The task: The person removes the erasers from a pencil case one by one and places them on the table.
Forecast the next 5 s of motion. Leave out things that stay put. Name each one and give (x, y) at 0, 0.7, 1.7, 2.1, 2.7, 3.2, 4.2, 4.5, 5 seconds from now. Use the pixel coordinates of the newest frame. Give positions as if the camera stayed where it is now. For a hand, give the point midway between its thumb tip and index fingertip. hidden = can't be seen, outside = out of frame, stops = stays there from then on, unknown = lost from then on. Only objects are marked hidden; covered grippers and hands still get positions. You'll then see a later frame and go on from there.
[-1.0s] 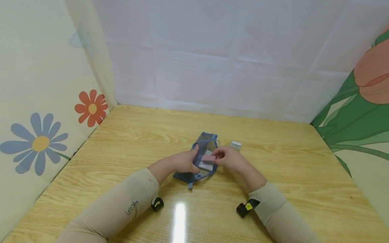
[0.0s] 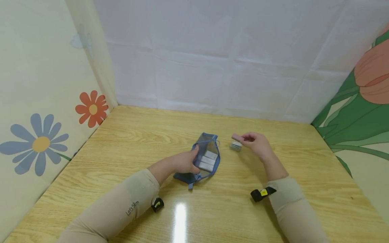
pink eraser: (238, 138) (246, 138) (243, 141) stops
right hand: (234, 140) (243, 140) (239, 142) (240, 142) (239, 139) (226, 142) (210, 153) (210, 154) (210, 156)

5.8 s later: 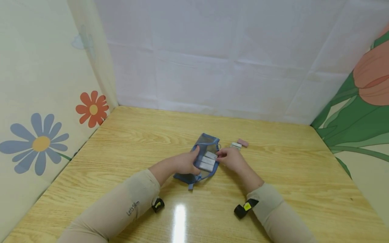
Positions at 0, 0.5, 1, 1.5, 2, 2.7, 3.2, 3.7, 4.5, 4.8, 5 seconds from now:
short grey-white eraser: (211, 156) (211, 155) (211, 155) (214, 153) (213, 152) (214, 152) (225, 145) (242, 141) (248, 148) stops
right hand: (209, 157) (208, 157) (209, 157) (211, 155) (210, 153) (212, 153) (223, 146) (239, 143) (247, 149) stops

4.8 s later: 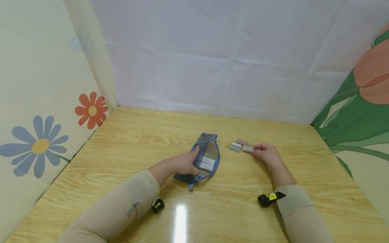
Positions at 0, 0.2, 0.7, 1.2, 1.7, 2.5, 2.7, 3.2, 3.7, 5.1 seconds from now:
long white eraser: (208, 161) (208, 161) (208, 161) (208, 161) (208, 161) (208, 161) (208, 161) (208, 160) (208, 160) (216, 155)
right hand: (246, 150) (246, 149) (245, 149) (246, 147) (237, 144) (210, 157) (208, 159) (207, 162) (207, 161) (217, 154)

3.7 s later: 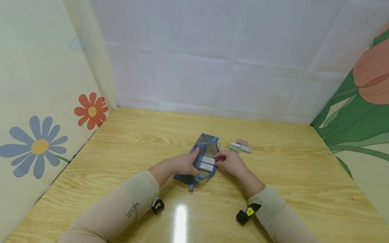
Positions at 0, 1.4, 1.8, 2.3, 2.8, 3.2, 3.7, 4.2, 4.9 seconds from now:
long white eraser: (208, 161) (216, 155) (227, 148) (243, 146) (248, 149) (249, 153) stops
right hand: (207, 162) (217, 155) (228, 148) (243, 148) (249, 150) (250, 154) (249, 154) (248, 155) (249, 150)

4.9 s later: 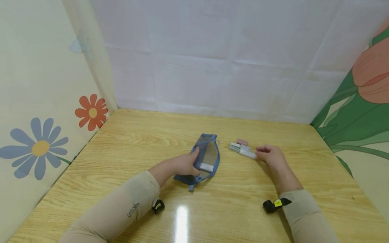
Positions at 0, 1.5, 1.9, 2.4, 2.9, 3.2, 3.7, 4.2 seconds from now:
long white eraser: (207, 167) (207, 167) (207, 167) (207, 167) (208, 165) (211, 163) (228, 149) (250, 140)
right hand: (249, 150) (207, 160) (204, 166) (203, 170) (205, 166) (211, 162) (228, 150) (250, 141)

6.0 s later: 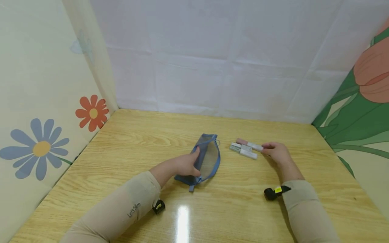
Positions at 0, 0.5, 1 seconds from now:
right hand: (255, 148) (256, 146) (259, 140)

